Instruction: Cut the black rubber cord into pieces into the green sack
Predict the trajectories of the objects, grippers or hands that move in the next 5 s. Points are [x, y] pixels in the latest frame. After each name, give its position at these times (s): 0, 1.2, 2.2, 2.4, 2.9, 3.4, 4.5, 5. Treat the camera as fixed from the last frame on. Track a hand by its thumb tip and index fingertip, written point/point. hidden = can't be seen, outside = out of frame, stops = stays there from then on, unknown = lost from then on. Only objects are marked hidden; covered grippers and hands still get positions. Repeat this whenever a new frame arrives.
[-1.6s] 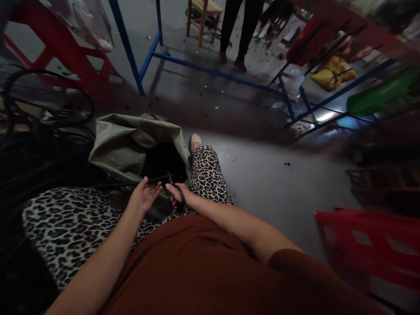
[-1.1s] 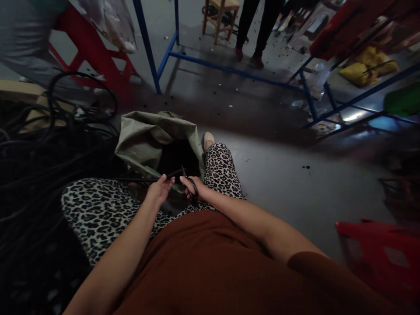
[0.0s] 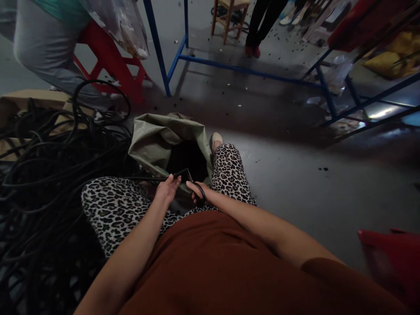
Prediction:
black rubber cord: [159, 179] [163, 180] [162, 179] [161, 178] [168, 175] [164, 177] [159, 177] [160, 176]
left hand: [174, 175]/[173, 176] [177, 177]/[176, 177] [177, 177]/[176, 176] [176, 176]/[175, 176] [183, 175]/[186, 177] [179, 174]/[184, 175] [174, 172]/[176, 172] [174, 172]/[177, 172]

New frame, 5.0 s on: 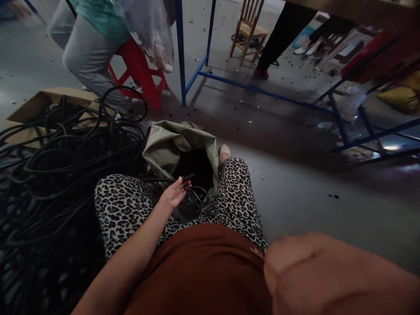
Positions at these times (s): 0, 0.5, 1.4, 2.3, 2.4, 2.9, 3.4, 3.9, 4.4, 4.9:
black-handled scissors: [196, 197] [196, 197] [208, 197] [200, 192] stops

